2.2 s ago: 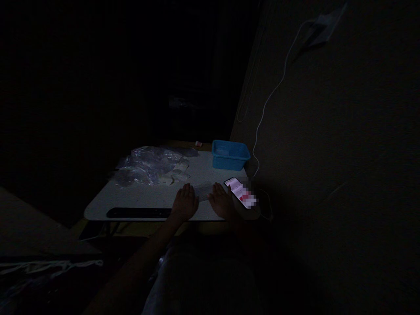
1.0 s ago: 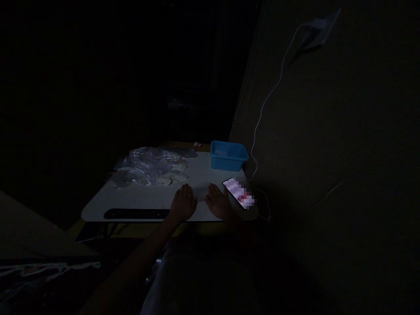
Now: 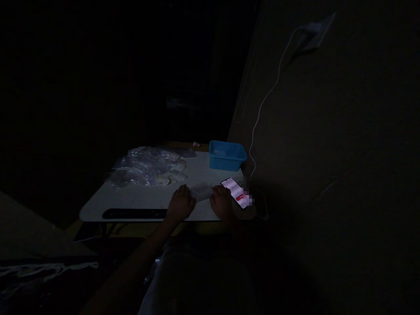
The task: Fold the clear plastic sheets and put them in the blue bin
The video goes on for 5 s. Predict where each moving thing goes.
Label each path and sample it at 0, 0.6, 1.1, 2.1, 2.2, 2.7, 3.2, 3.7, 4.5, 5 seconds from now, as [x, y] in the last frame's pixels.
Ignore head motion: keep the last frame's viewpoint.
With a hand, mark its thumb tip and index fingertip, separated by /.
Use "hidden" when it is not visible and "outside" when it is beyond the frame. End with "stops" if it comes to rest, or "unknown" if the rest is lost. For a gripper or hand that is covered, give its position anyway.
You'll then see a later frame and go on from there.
clear plastic sheet: [201, 192] [199, 194] [199, 197] [202, 197] [202, 198] [202, 198] [200, 199] [201, 199] [199, 203] [200, 206]
left hand: [193, 198]/[188, 189] [185, 190]/[189, 193] [182, 191]/[187, 189] [195, 201]/[198, 191] [195, 201]/[197, 192] [195, 199]/[197, 190] [192, 198]/[196, 189] [195, 200]/[196, 191] [185, 197]/[192, 191] [187, 197]/[195, 193]
right hand: [212, 196]/[210, 189] [210, 201]/[205, 195] [211, 200]/[205, 194] [208, 199]/[206, 191] [208, 199]/[206, 190] [208, 199]/[207, 190] [207, 200]/[205, 191] [206, 200]/[206, 190] [202, 223]/[202, 205] [210, 215]/[206, 214]

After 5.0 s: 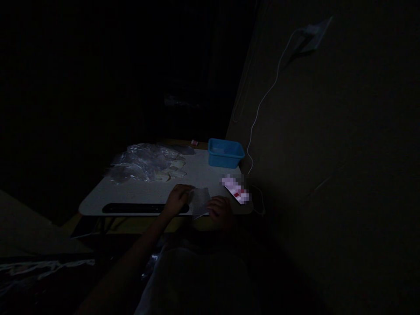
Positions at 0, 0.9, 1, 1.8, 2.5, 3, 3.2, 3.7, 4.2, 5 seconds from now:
clear plastic sheet: [199, 201] [200, 191] [200, 190] [196, 191] [200, 189] [199, 190] [198, 191] [199, 194] stops
left hand: [187, 192]/[194, 189] [195, 200]/[198, 192] [192, 200]/[196, 196] [187, 201]/[193, 195] [192, 195]/[191, 197] [190, 192]/[190, 194] [188, 192]/[188, 194] [195, 199]/[199, 193] [192, 193]/[196, 187] [190, 194]/[193, 187]
right hand: [209, 210]/[205, 209] [206, 197]/[201, 196] [207, 199]/[202, 197] [206, 200]/[200, 194] [207, 193]/[204, 191] unknown

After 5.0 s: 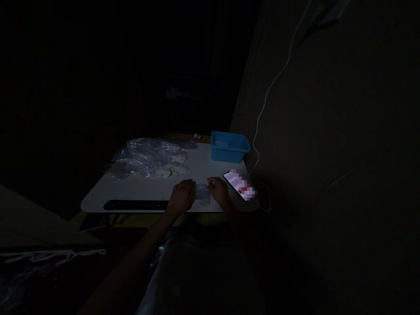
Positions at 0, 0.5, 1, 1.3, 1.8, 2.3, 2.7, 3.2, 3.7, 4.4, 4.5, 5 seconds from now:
right hand: [211, 184]/[206, 180] [212, 184]/[207, 182] [194, 195]/[196, 182] [196, 196]/[199, 184] unknown

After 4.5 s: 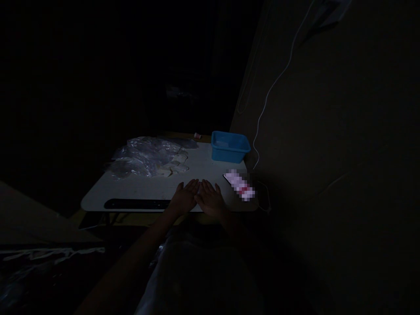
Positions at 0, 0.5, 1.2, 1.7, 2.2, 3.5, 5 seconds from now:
clear plastic sheet: [199, 189] [199, 189] [204, 191] [204, 191] [198, 197] [193, 193] [197, 187]
left hand: [196, 197]/[201, 185] [196, 196]/[200, 185] [198, 194]/[201, 184] [198, 194]/[200, 183] [194, 187]/[195, 187] [190, 182]/[189, 186] [190, 183]/[189, 189]
right hand: [196, 196]/[199, 184] [196, 196]/[198, 184] [208, 179]/[206, 180] [202, 178]/[203, 181] [195, 189]/[198, 192] [199, 191]/[201, 193] [206, 186]/[204, 190]

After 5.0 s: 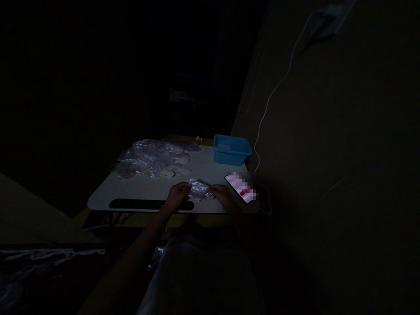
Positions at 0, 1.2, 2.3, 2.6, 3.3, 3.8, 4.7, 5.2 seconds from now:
clear plastic sheet: [199, 188] [198, 189] [202, 189] [200, 186] [196, 179] [186, 174] [206, 173] [205, 174]
blue plastic bin: [232, 151] [232, 151] [232, 151] [232, 151] [231, 150] [226, 152] [216, 186] [216, 186]
left hand: [193, 184]/[191, 190] [193, 186]/[191, 188] [195, 190]/[192, 191] [193, 188]/[191, 189] [188, 182]/[186, 185] [179, 180]/[180, 181] [198, 174]/[195, 176] [193, 174]/[194, 176]
right hand: [208, 187]/[206, 192] [208, 188]/[206, 193] [208, 190]/[208, 192] [208, 189]/[208, 193] [229, 156]/[226, 152] [222, 159]/[219, 156] [211, 172]/[212, 168] [211, 173]/[215, 172]

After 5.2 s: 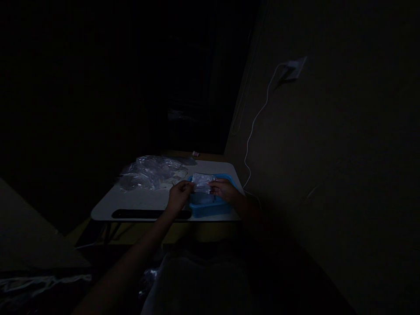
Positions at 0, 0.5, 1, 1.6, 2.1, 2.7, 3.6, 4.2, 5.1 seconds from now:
clear plastic sheet: [202, 184] [204, 193] [216, 159] [216, 159] [216, 159] [216, 159] [216, 159] hidden hidden
blue plastic bin: [212, 196] [212, 196] [212, 196] [212, 196] [223, 170] [226, 165] stops
clear plastic sheet: [188, 162] [188, 162] [188, 162] [188, 162] [188, 162] [188, 162] [186, 161] [187, 164] [198, 198]
left hand: [192, 184]/[192, 186] [182, 195]/[185, 194] [184, 197]/[188, 196] [183, 201]/[186, 197] [181, 195]/[182, 195] [183, 193]/[183, 192] [179, 190]/[180, 195] [179, 190]/[181, 196] [188, 200]/[188, 195]

